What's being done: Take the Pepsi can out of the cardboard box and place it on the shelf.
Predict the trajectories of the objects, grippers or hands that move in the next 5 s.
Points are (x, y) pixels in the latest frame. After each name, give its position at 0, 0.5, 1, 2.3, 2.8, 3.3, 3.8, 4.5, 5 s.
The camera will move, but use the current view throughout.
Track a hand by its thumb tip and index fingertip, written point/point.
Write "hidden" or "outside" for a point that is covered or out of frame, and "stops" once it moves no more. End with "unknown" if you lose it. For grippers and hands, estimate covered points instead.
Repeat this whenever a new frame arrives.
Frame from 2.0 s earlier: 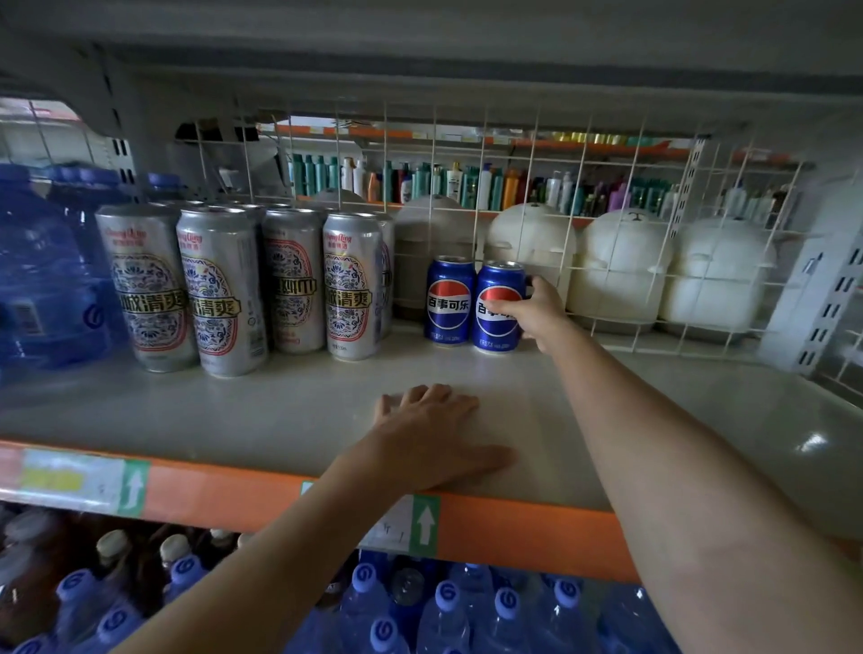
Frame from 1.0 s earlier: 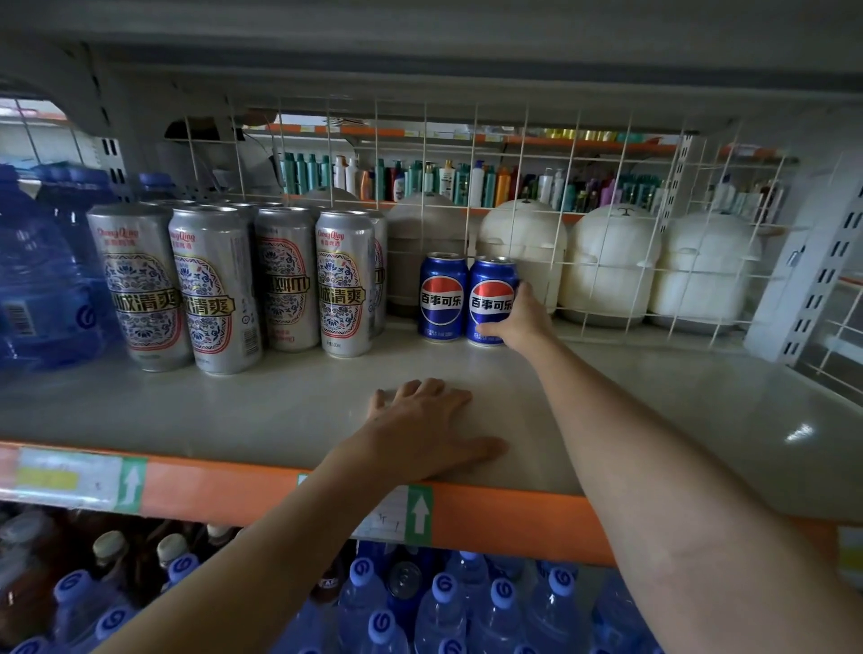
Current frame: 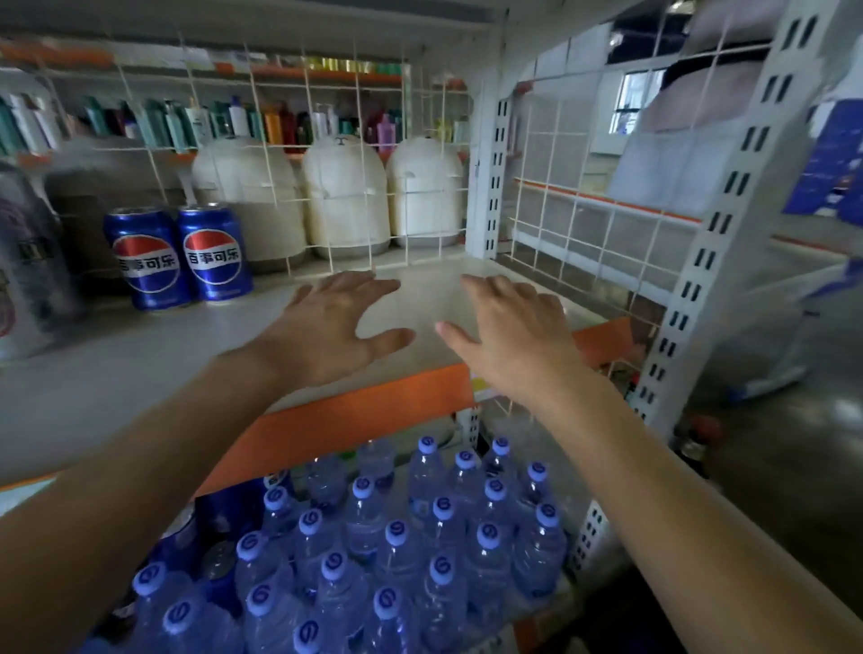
blue Pepsi can: hidden hidden hidden outside outside outside outside (718, 564) (544, 385)
blue Pepsi can: hidden hidden hidden outside outside outside outside outside (720, 424)
left hand: (418, 332)/(405, 274) (814, 471)/(789, 363) outside outside outside outside outside (719, 574)/(752, 528) (547, 405)/(577, 342)
right hand: (434, 315)/(462, 267) (795, 459)/(840, 404) outside outside outside outside outside outside (695, 454)/(664, 342)

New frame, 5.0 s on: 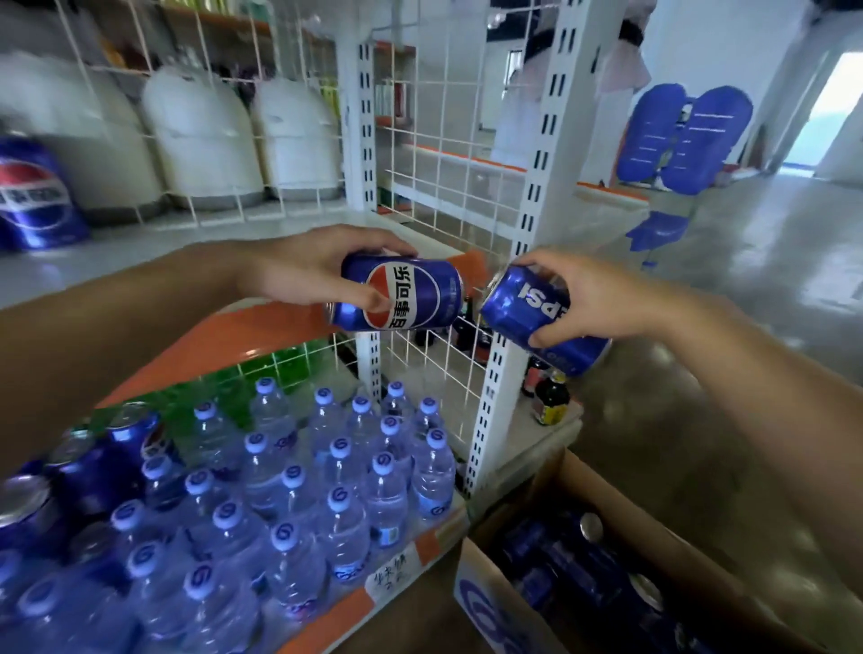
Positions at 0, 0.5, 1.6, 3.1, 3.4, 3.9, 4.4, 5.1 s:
blue Pepsi can: (396, 293) (165, 236) (108, 261) (39, 135) (38, 134) (57, 149) (97, 142) (98, 150)
blue Pepsi can: (543, 321) (356, 212) (261, 241) (247, 238) stops
left hand: (395, 304)/(428, 258) (145, 247)/(190, 193) (103, 268)/(116, 209) (28, 151)/(14, 137) (31, 164)/(6, 125) (25, 158)/(13, 122) (51, 170)/(22, 116) (101, 218)/(73, 162)
right hand: (525, 346)/(505, 261) (351, 240)/(308, 165) (244, 278)/(187, 191) (44, 147)/(70, 104) (39, 165)/(69, 119) (44, 159)/(45, 99) (77, 181)/(99, 109) (64, 170)/(93, 110)

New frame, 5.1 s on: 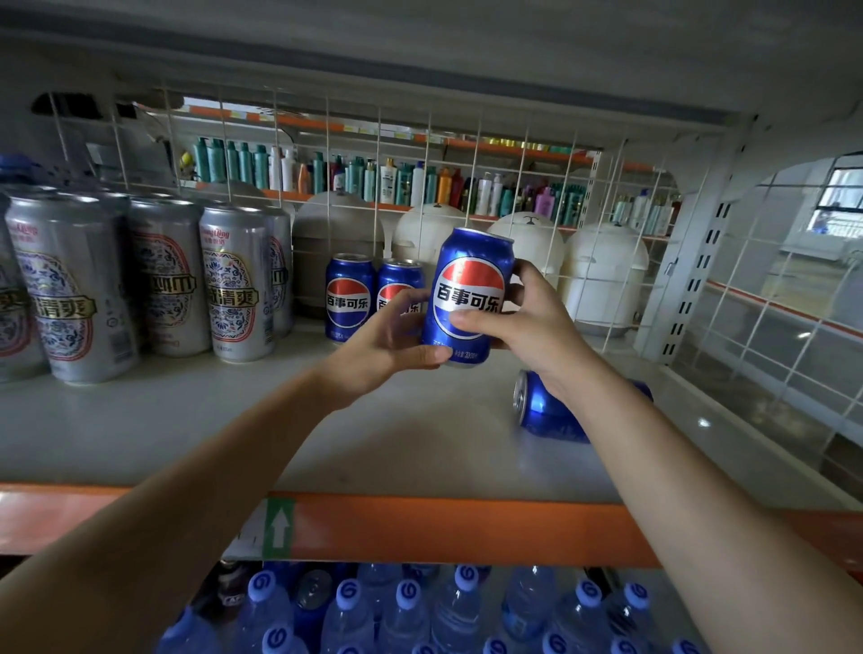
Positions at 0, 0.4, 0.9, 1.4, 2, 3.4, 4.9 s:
blue Pepsi can: (468, 297) (486, 292) (452, 309) stops
blue Pepsi can: (573, 407) (573, 407) (573, 407) (573, 407) (573, 407) (572, 386) (479, 334)
left hand: (456, 360)/(446, 302) (445, 408)/(436, 353) (445, 418)/(436, 374) (447, 418)/(439, 375) (447, 417)/(439, 375) (445, 420)/(439, 378) (477, 300)/(459, 285)
right hand: (449, 319)/(480, 269) (471, 316)/(495, 266) (443, 334)/(457, 289) (443, 333)/(452, 286) (442, 326)/(469, 272) (578, 421)/(556, 349) (492, 346)/(473, 327)

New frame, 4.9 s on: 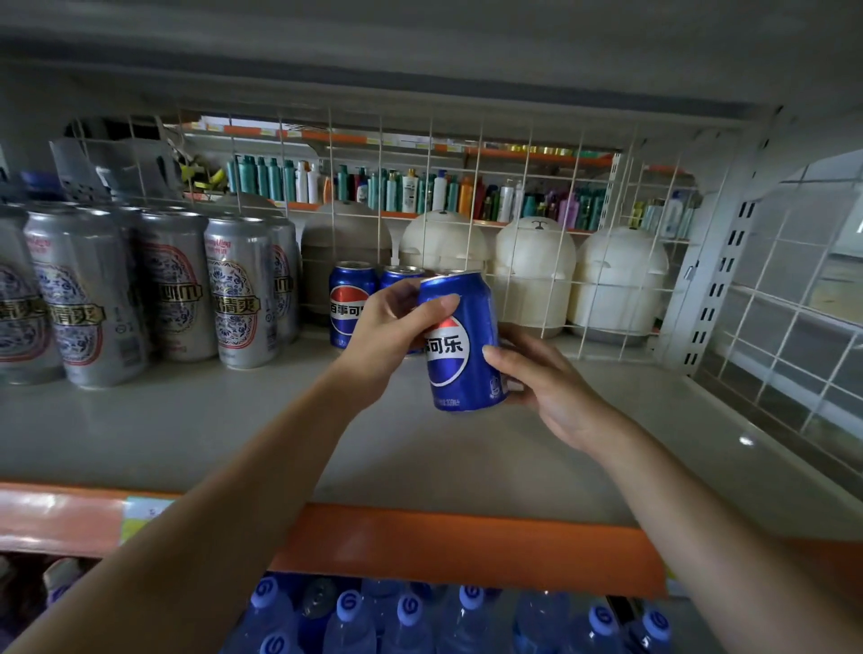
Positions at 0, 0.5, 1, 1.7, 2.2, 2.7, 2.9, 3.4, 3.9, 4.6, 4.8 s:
blue Pepsi can: (462, 341) (469, 345) (484, 326) (478, 330) (481, 341) (520, 337) (515, 342) (524, 349) (507, 331) (501, 322) (501, 321)
left hand: (466, 306)/(452, 292) (478, 306)/(448, 290) (475, 311)/(479, 284) (471, 323)/(463, 272) (477, 333)/(468, 283) (462, 382)/(442, 336) (465, 415)/(451, 371) (464, 425)/(452, 382) stops
right hand: (484, 353)/(467, 334) (451, 397)/(481, 326) (490, 374)/(475, 330) (445, 403)/(492, 322) (464, 397)/(493, 331) (490, 384)/(528, 326) (495, 391)/(527, 331) (502, 395)/(537, 336) (482, 373)/(520, 327) (482, 360)/(510, 317) (484, 359)/(513, 323)

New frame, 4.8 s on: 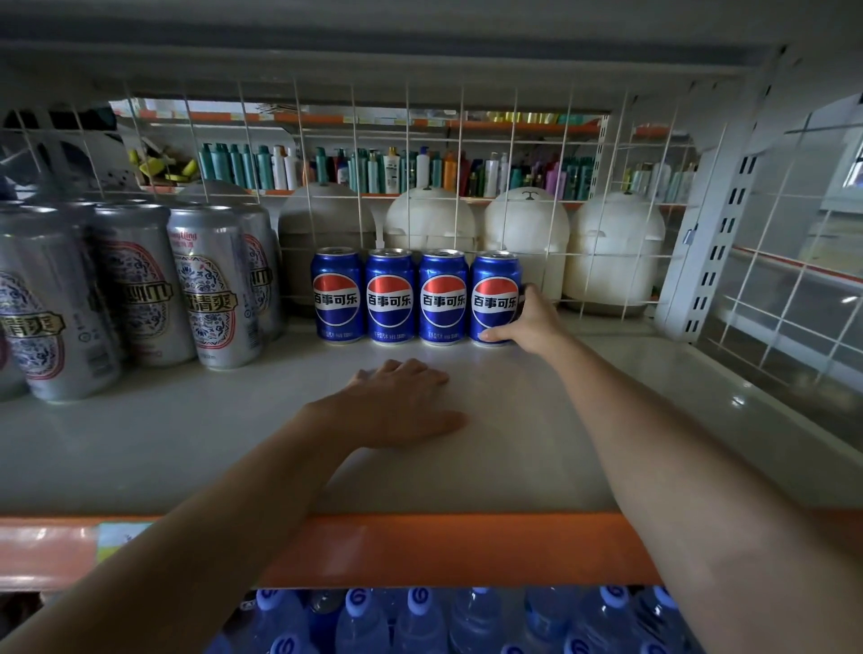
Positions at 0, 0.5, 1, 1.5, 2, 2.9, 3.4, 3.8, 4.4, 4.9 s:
left hand: (465, 410)/(452, 369) (465, 413)/(452, 371) (524, 402)/(496, 334) outside outside outside outside outside outside outside
right hand: (480, 341)/(508, 301) (477, 344)/(508, 305) (536, 365)/(572, 326) outside unknown

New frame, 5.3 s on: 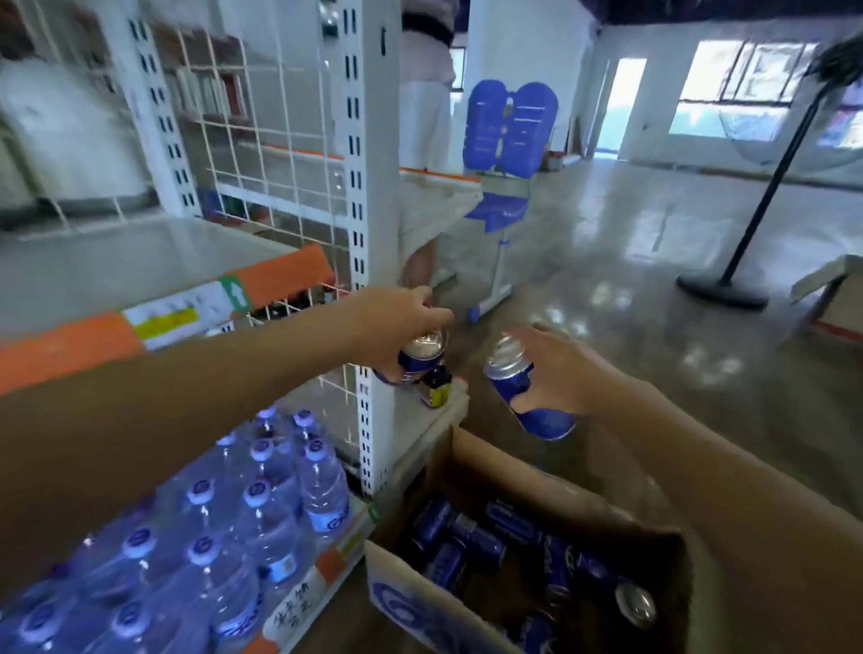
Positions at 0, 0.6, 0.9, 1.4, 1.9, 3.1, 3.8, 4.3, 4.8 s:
blue Pepsi can: (414, 357) (127, 193) outside outside outside outside outside outside outside
blue Pepsi can: (529, 390) (351, 210) (200, 211) (97, 240) (58, 258) (55, 272) stops
left hand: (406, 378)/(445, 317) (114, 226)/(179, 135) outside outside outside outside outside outside outside
right hand: (504, 401)/(496, 331) (332, 246)/(302, 153) (193, 250)/(127, 161) (94, 271)/outside (46, 291)/outside outside outside outside outside

